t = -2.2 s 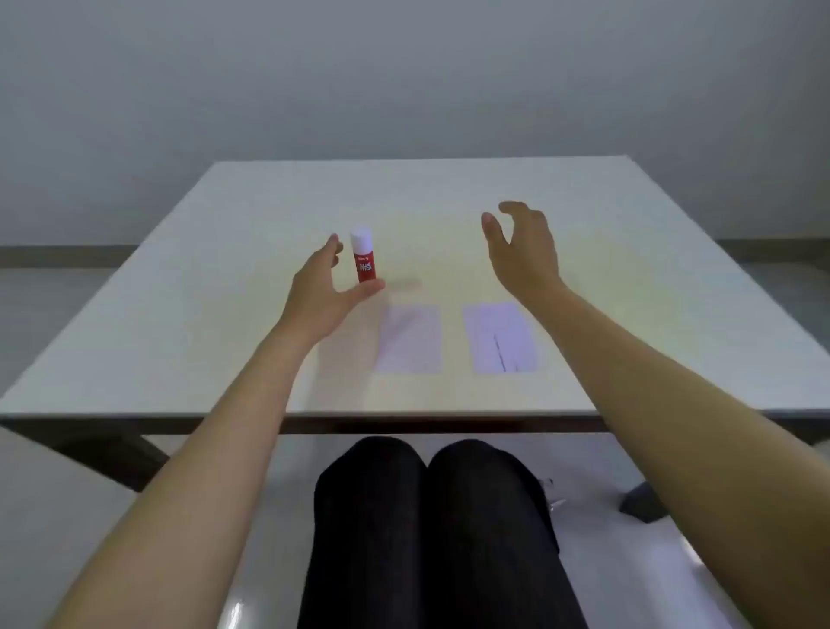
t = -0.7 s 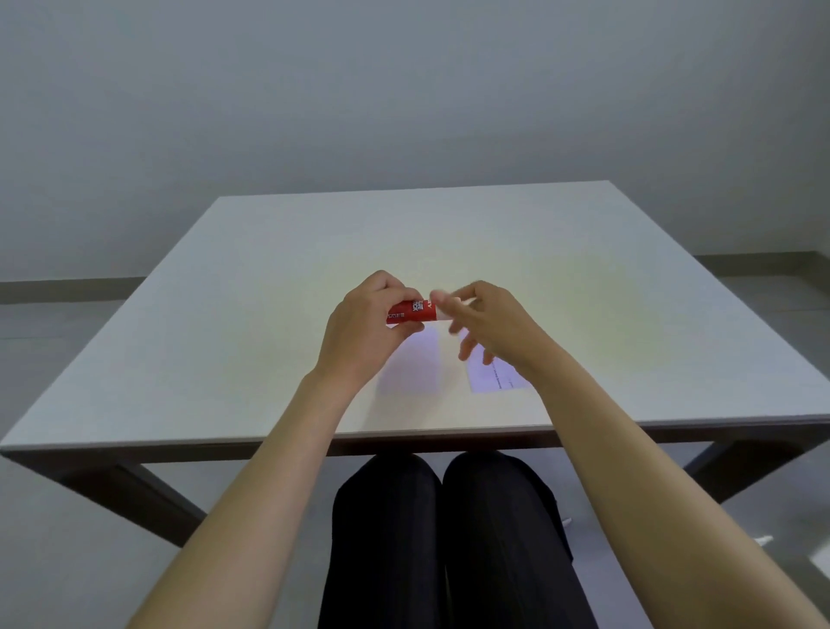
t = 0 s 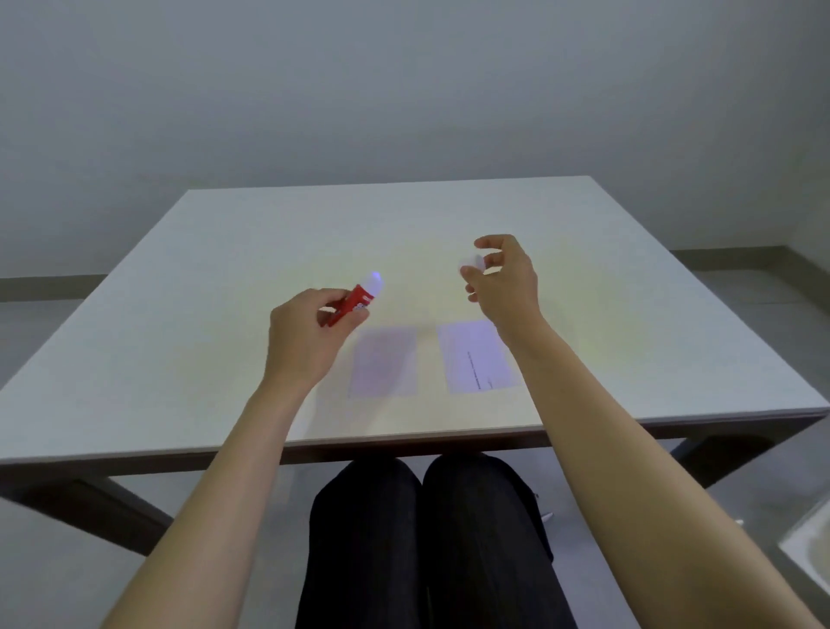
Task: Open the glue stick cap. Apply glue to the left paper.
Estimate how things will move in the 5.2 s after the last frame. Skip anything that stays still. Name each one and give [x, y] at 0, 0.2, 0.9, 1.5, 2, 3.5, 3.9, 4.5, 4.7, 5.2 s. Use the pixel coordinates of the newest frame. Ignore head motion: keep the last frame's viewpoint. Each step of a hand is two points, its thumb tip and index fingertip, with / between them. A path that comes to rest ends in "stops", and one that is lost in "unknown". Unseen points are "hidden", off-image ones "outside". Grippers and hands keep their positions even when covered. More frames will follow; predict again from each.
red glue stick: [354, 301] [327, 309] [351, 317] [382, 305] [369, 305] [411, 320] [397, 338] [412, 342] [421, 340] [439, 356]
white glue stick cap: [473, 266] [494, 270] [497, 289] stops
left hand: [363, 308]/[361, 299] [331, 306]/[333, 302] [358, 305]/[351, 310] [387, 297]/[387, 300] [370, 292]/[377, 294] [372, 375]/[368, 318] stops
right hand: [470, 266]/[473, 250] [497, 274]/[495, 260] [380, 331]/[372, 315] [403, 318]/[402, 319] [396, 316]/[398, 321] [406, 323]/[402, 314] [390, 342]/[381, 340] [408, 342]/[400, 342] [418, 337]/[409, 339] [437, 355]/[429, 363]

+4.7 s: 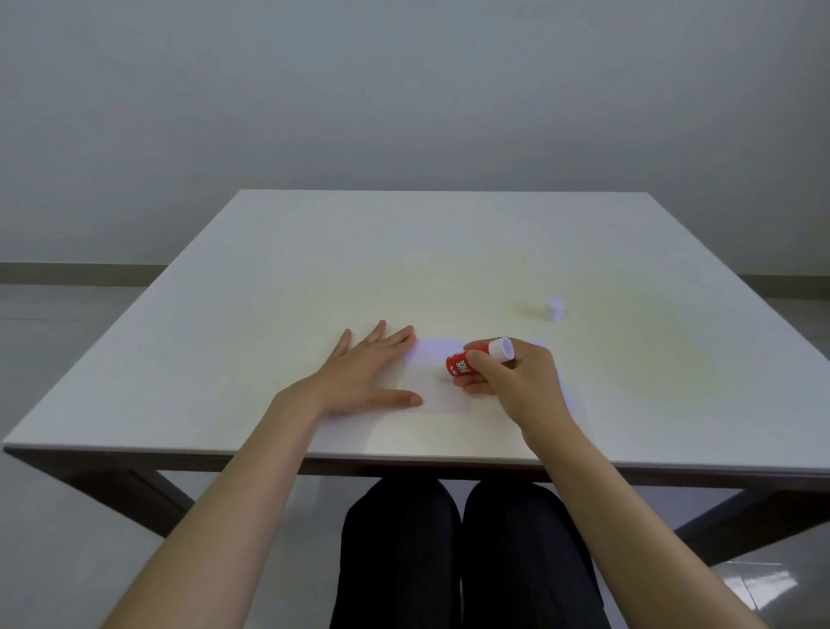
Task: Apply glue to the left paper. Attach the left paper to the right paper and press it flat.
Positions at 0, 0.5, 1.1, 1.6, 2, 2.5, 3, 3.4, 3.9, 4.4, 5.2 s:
red glue stick: [475, 359] [494, 378] [506, 330] [475, 348] [483, 355] [464, 359] [465, 342] [481, 351] [505, 324] [421, 301] [375, 295]
blank white paper slip: [437, 377] [437, 377] [437, 377] [437, 377] [437, 377] [437, 377] [437, 377] [437, 377] [437, 377] [437, 377] [421, 393]
left hand: [422, 395]/[415, 328] [422, 395]/[414, 328] [421, 396]/[414, 328] [420, 402]/[416, 331] [423, 404]/[416, 330] [424, 417]/[415, 329] [424, 415]/[415, 329] [424, 415]/[413, 329] [426, 395]/[410, 317] [425, 298]/[420, 296] [378, 287]/[377, 303]
right hand: [472, 356]/[463, 357] [492, 377]/[483, 385] [505, 329]/[494, 326] [470, 348]/[462, 347] [481, 353]/[472, 357] [460, 358]/[454, 364] [460, 340]/[459, 336] [475, 349]/[469, 352] [519, 322]/[511, 318] [440, 330]/[438, 324] [410, 463]/[418, 455]

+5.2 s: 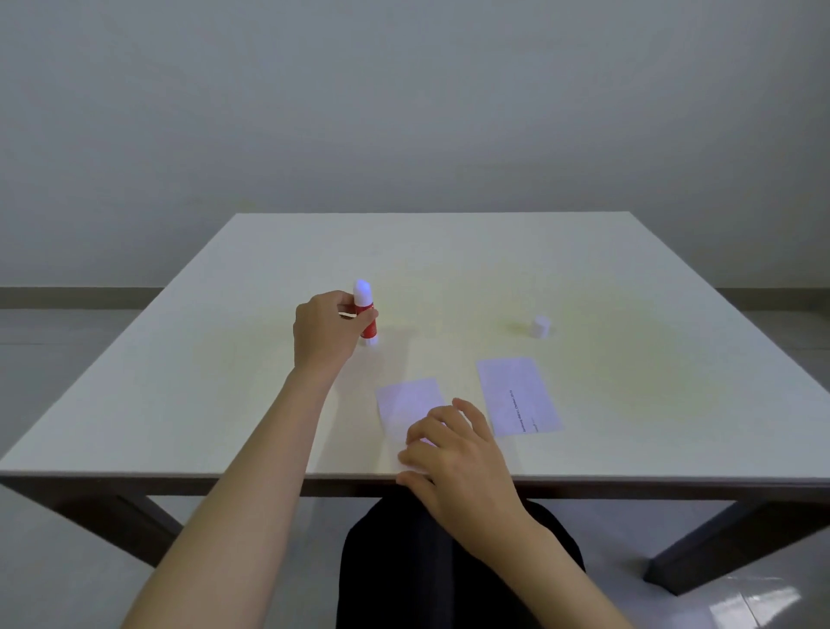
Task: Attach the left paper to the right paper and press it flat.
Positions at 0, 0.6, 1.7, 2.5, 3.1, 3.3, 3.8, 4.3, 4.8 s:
blank white paper slip: [411, 411] [458, 340] [528, 385] [528, 393] [528, 395] [527, 397] [468, 395] [455, 392] [455, 392]
left hand: [369, 307]/[369, 323] [420, 346]/[429, 374] [487, 381]/[487, 393] [487, 392]/[486, 400] [501, 396]/[490, 356] [514, 414]/[509, 368] [452, 413]/[454, 365] [450, 422]/[437, 350] [450, 428]/[437, 353]
right hand: [402, 481]/[409, 472] [497, 366]/[493, 370] [554, 397]/[561, 406] [560, 408]/[560, 417] [562, 410]/[567, 410] [557, 407]/[562, 413] [525, 401]/[508, 392] [434, 405]/[462, 354] [429, 448]/[436, 379]

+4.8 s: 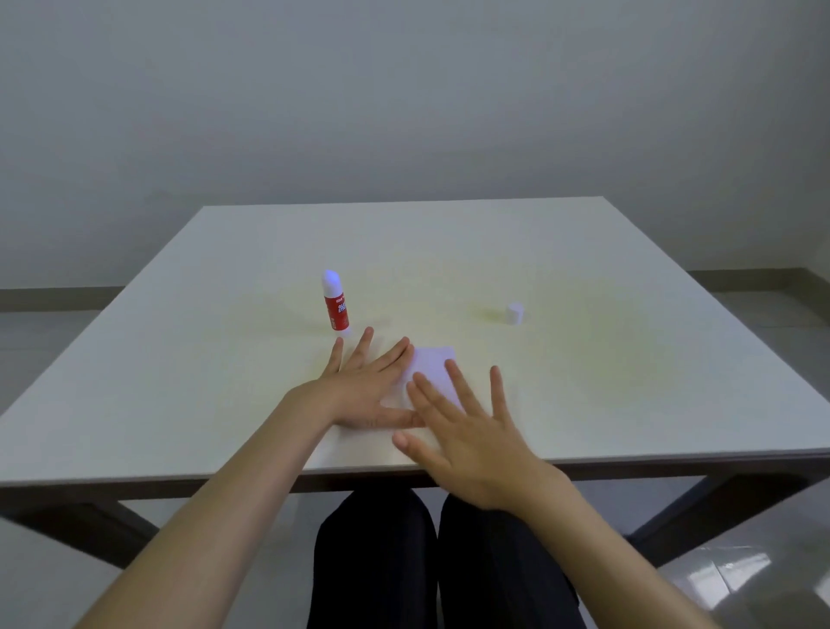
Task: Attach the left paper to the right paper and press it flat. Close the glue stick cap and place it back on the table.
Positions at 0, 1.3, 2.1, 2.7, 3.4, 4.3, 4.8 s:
red glue stick: [336, 306] [336, 306] [336, 306] [336, 306] [337, 306] [406, 276] [413, 290]
left hand: [424, 418]/[411, 343] [424, 421]/[409, 341] [423, 419]/[409, 341] [426, 422]/[408, 340] [351, 304]/[333, 288] [413, 267]/[418, 253] [420, 273]/[424, 263]
right hand: [400, 439]/[408, 369] [409, 465]/[416, 385] [409, 396]/[429, 339] [429, 420]/[442, 356] [428, 426]/[448, 357] [432, 291]/[404, 322] [443, 298]/[404, 332]

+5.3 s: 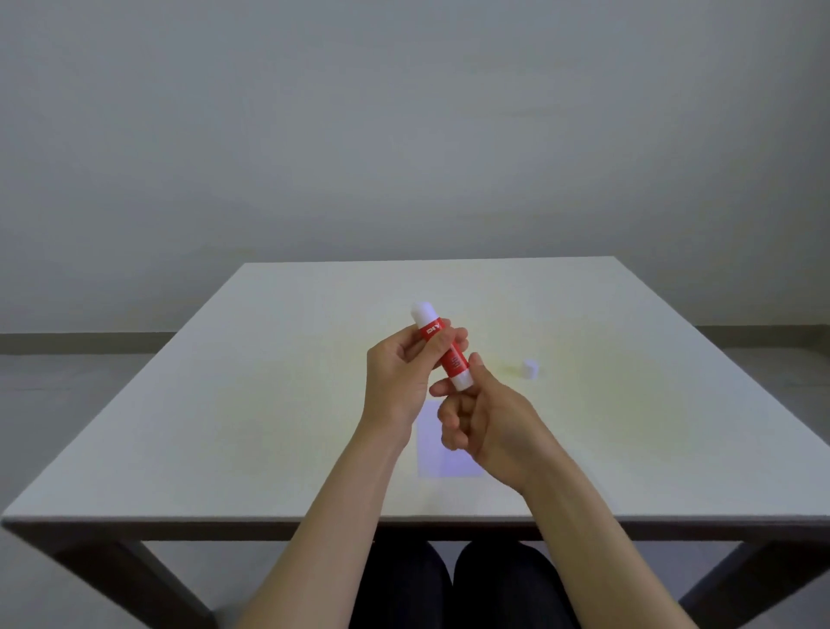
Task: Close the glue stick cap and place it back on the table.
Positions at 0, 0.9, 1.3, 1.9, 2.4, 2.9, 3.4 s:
red glue stick: [444, 348] [400, 374] [421, 364] [416, 390] [420, 390] [419, 390] [384, 347]
white glue stick cap: [530, 370] [526, 376] [459, 339] [442, 374] [459, 384] [451, 377] [387, 320]
left hand: [452, 326]/[459, 327] [411, 349]/[412, 351] [439, 336]/[445, 343] [442, 390]/[447, 368] [451, 400]/[454, 373] [446, 398]/[444, 374] [397, 339]/[379, 330]
right hand: [473, 351]/[432, 391] [520, 374]/[520, 362] [467, 332]/[456, 319] [436, 357]/[444, 377] [453, 345]/[470, 397] [442, 372]/[441, 363] [464, 364]/[464, 403]

